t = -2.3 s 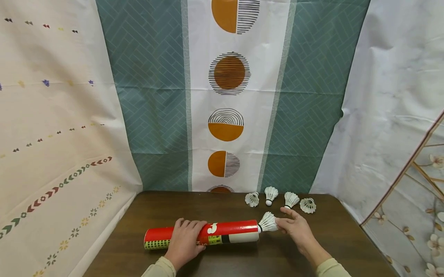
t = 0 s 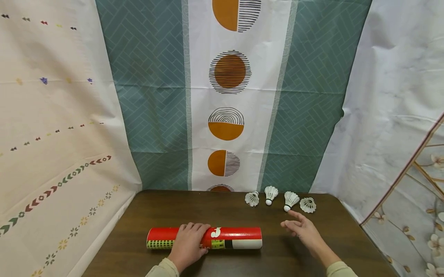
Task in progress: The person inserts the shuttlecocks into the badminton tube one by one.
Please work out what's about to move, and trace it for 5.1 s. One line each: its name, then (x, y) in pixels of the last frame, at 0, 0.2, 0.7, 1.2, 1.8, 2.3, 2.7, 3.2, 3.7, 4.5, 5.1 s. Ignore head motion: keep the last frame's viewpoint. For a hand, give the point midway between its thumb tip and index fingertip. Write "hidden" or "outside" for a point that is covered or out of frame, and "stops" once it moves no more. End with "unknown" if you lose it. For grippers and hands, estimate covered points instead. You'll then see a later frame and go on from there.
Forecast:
white feather shuttlecock: (308, 205) (308, 205) (308, 205) (308, 205) (304, 204) (305, 204) (307, 206) (312, 208) (293, 211) hidden hidden
right hand: (285, 218) (298, 214) (315, 207) (313, 198) (305, 199) (304, 200) (307, 200) (319, 205) (302, 205) (262, 217) (259, 218)

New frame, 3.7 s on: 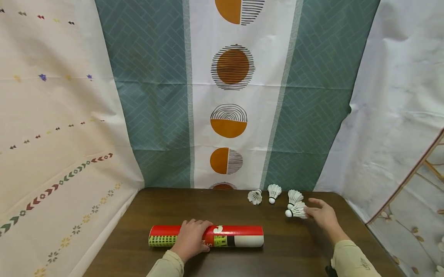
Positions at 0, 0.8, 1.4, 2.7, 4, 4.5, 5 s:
white feather shuttlecock: (294, 198) (294, 198) (294, 198) (294, 199) (276, 206) (277, 209) (283, 207)
right hand: (306, 204) (265, 216) (262, 217) (303, 192) (286, 202) (282, 201) (291, 203)

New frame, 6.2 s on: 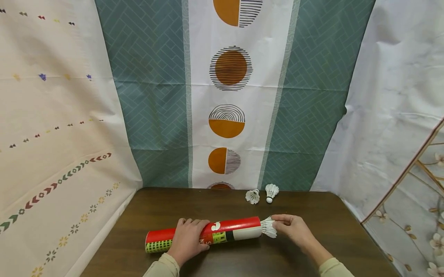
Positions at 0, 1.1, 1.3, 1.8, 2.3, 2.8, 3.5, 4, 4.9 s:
white feather shuttlecock: (271, 192) (271, 192) (271, 192) (271, 192) (271, 192) (271, 192) (272, 190) (266, 197) (267, 205)
right hand: (270, 223) (259, 221) (257, 221) (258, 223) (278, 209) (278, 198) (263, 199) (268, 203) (266, 198)

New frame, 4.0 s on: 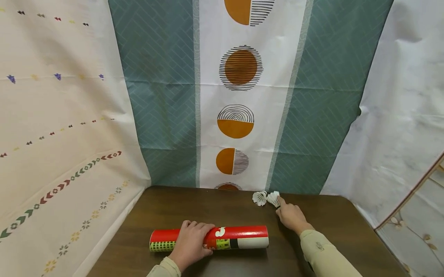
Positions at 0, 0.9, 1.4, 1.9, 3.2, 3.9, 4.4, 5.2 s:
white feather shuttlecock: (274, 199) (275, 208) (285, 219) (287, 219) (283, 222) (279, 225) (273, 234) (273, 233)
right hand: (276, 205) (275, 200) (287, 210) (289, 213) (286, 216) (282, 220) (271, 226) (266, 222)

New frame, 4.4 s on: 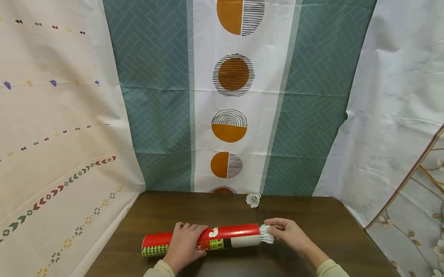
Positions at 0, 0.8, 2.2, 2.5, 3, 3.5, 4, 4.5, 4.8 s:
white feather shuttlecock: (253, 200) (253, 200) (253, 200) (253, 200) (253, 200) (253, 200) (252, 199) (254, 201) (265, 203)
right hand: (264, 227) (259, 223) (254, 229) (255, 229) (271, 219) (276, 201) (258, 194) (257, 192) (265, 196)

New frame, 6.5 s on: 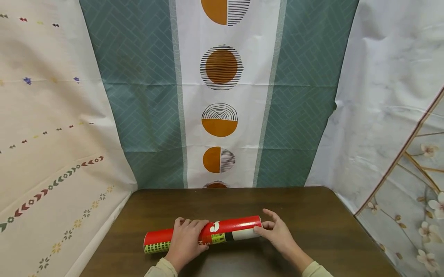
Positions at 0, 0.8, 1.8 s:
red badminton tube: (203, 235) (207, 237) (196, 215)
left hand: (207, 236) (206, 239) (191, 219)
right hand: (257, 219) (259, 218) (286, 213)

